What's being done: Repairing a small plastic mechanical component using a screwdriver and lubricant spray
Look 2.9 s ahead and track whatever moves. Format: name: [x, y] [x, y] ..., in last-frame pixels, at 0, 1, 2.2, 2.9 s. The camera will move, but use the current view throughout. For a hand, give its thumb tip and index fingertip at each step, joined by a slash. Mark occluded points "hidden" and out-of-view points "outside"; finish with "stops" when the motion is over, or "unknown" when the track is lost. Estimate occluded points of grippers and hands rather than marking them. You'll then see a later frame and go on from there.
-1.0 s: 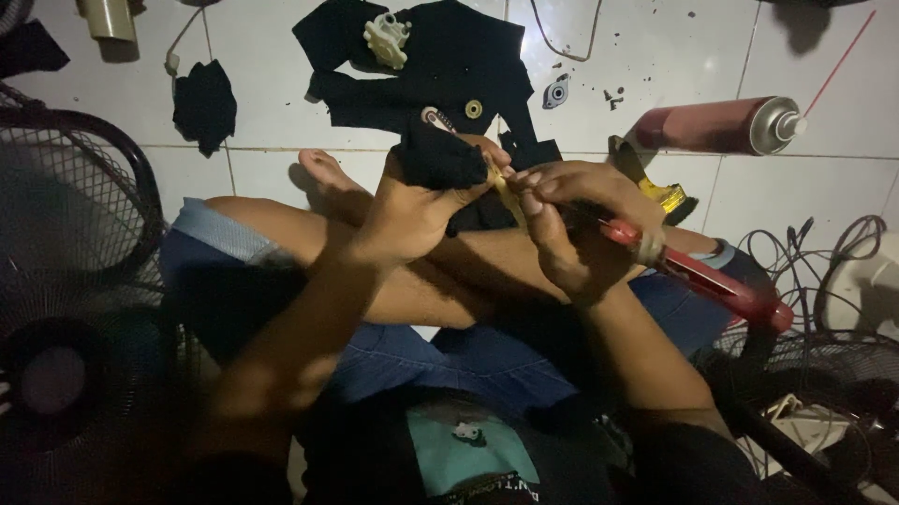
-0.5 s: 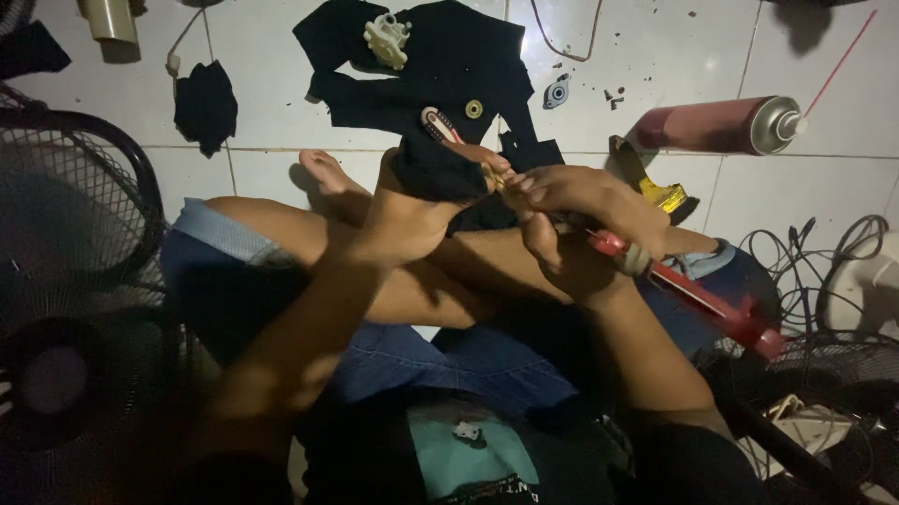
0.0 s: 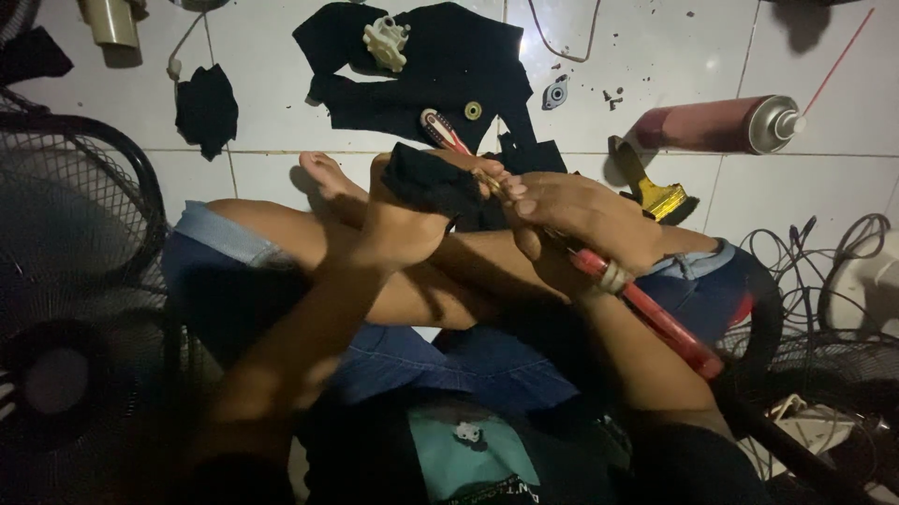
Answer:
red-handled screwdriver: [610, 276] [595, 262] [631, 181] [616, 203]
black wiping rag: [430, 181] [464, 186] [476, 176] [488, 189]
small yellowish plastic shaft part: [490, 185] [519, 172] [508, 189] [517, 159]
left hand: [496, 182]/[501, 176] [496, 200]/[497, 184] [460, 118]/[480, 146] [494, 161]/[520, 139]
right hand: [548, 242]/[523, 207] [522, 184]/[546, 192] [515, 143]/[532, 140] [548, 129]/[552, 125]

